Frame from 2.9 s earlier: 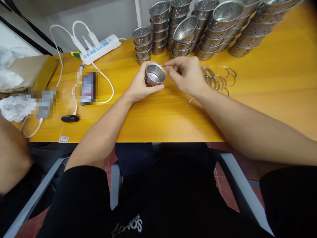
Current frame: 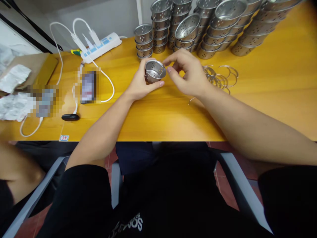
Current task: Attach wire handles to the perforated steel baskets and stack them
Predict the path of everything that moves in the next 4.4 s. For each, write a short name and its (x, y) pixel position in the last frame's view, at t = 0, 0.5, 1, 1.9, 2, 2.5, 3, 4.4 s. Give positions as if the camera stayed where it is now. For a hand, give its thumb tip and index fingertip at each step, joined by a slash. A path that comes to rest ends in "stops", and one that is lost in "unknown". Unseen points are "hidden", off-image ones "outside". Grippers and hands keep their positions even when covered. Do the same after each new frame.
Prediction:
perforated steel basket: (155, 71) (156, 71) (156, 72) (137, 69) (133, 69) (131, 71) (127, 73) (127, 73)
perforated steel basket: (187, 28) (187, 28) (187, 28) (187, 28) (187, 28) (188, 28) (191, 28) (181, 29)
left hand: (161, 87)/(156, 62) (161, 87)/(157, 60) (161, 89)/(157, 61) (144, 72)/(135, 62) (140, 70)/(131, 61) (137, 74)/(128, 65) (142, 76)/(131, 59) (146, 75)/(136, 47)
right hand: (158, 74)/(163, 68) (157, 80)/(155, 74) (157, 85)/(152, 78) (171, 66)/(171, 53) (175, 61)/(177, 40) (176, 60)/(183, 31) (181, 49)/(185, 44) (184, 49)/(176, 47)

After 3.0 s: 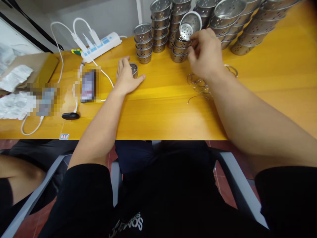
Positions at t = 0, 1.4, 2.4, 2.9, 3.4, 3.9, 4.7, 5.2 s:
perforated steel basket: (190, 26) (179, 28) (152, 67) (153, 68) (154, 69) (154, 70) (152, 69) (158, 71)
curved wire handle: hidden hidden hidden hidden (199, 71) (200, 71) (187, 51) (161, 64)
left hand: (142, 75)/(131, 58) (145, 74)/(135, 46) (158, 81)/(153, 58) (157, 81)/(153, 59) (158, 83)/(153, 60) (158, 83)/(154, 63) (158, 80)/(152, 61) (162, 85)/(159, 64)
right hand: (180, 48)/(184, 43) (183, 47)/(175, 46) (204, 69)/(204, 67) (198, 73)/(203, 75) (201, 74)/(201, 73) (205, 72)/(202, 72) (192, 55)/(193, 56) (157, 68)/(166, 67)

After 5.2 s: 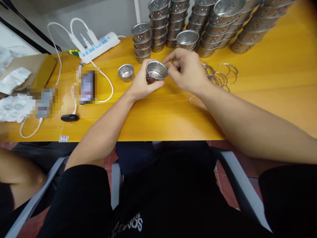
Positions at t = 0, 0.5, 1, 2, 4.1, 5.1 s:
perforated steel basket: (157, 71) (158, 73) (152, 73) (155, 74) hidden (123, 66)
curved wire handle: (159, 65) (158, 71) (154, 73) (155, 78) hidden hidden
left hand: (161, 85)/(157, 65) (169, 88)/(158, 65) (161, 81)/(157, 70) (163, 87)/(159, 68) unknown
right hand: (155, 68)/(165, 68) (153, 69)/(161, 67) (158, 74)/(160, 75) (157, 80)/(163, 76) (168, 69)/(165, 55) (167, 68)/(165, 65)

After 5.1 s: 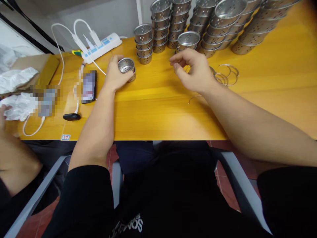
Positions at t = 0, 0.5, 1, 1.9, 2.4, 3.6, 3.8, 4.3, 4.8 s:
perforated steel basket: (130, 75) (126, 74) stops
perforated steel basket: (188, 40) (188, 40) (188, 41) (188, 44) (189, 43) (188, 46) (188, 47) (188, 38) (175, 59)
left hand: (135, 74)/(129, 64) (135, 66)/(125, 64) (155, 79)/(155, 56) (156, 88)/(159, 74) stops
right hand: (169, 68)/(167, 65) (171, 63)/(174, 56) (186, 55)/(188, 46) (183, 56)/(190, 54) (183, 53)/(191, 51) (180, 57)/(193, 52) (180, 54)/(195, 51) (177, 56)/(190, 49) (167, 69)/(184, 63)

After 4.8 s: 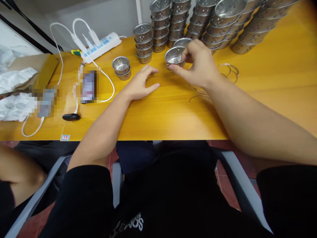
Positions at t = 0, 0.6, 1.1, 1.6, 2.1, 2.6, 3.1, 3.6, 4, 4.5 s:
perforated steel basket: (176, 58) (155, 70) (153, 70) (152, 70) (152, 68) (149, 69) (152, 69) (161, 76) (163, 76) (163, 77)
curved wire handle: hidden hidden hidden (191, 78) (201, 67) (202, 61) (177, 60) (164, 69) (163, 73) (161, 75)
left hand: (156, 87)/(158, 74) (162, 81)/(158, 59) (162, 82)/(156, 57) (161, 82)/(153, 61) (156, 80)/(150, 58) (158, 84)/(149, 60) (157, 86)/(150, 60) (169, 88)/(160, 69) (171, 91)/(161, 69) (172, 89)/(164, 70)
right hand: (168, 69)/(185, 62) (161, 78)/(163, 68) (199, 81)/(203, 79) (197, 76)/(196, 77) (205, 62)/(200, 63) (209, 59)/(200, 60) (179, 65)/(177, 64) (157, 73)/(166, 73) (157, 75)/(165, 70) (156, 72)/(167, 69)

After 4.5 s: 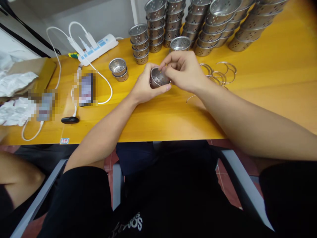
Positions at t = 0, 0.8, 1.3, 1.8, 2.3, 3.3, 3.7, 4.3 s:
perforated steel basket: (159, 77) (155, 77) (153, 73) (152, 72) (153, 73) (112, 55) (114, 58) (114, 59)
curved wire handle: (156, 77) (154, 79) (153, 74) (152, 73) (150, 73) hidden hidden hidden
left hand: (168, 90)/(160, 71) (163, 89)/(157, 73) (155, 91)/(151, 63) (155, 90)/(151, 62) (155, 93)/(152, 62) (120, 55)/(103, 46) (123, 56)/(106, 51) (120, 62)/(109, 53)
right hand: (150, 74)/(161, 71) (150, 81)/(164, 76) (156, 75)/(158, 71) (156, 84)/(154, 80) (156, 89)/(151, 81) (158, 78)/(158, 68) (159, 79)/(158, 71) (159, 78)/(160, 73)

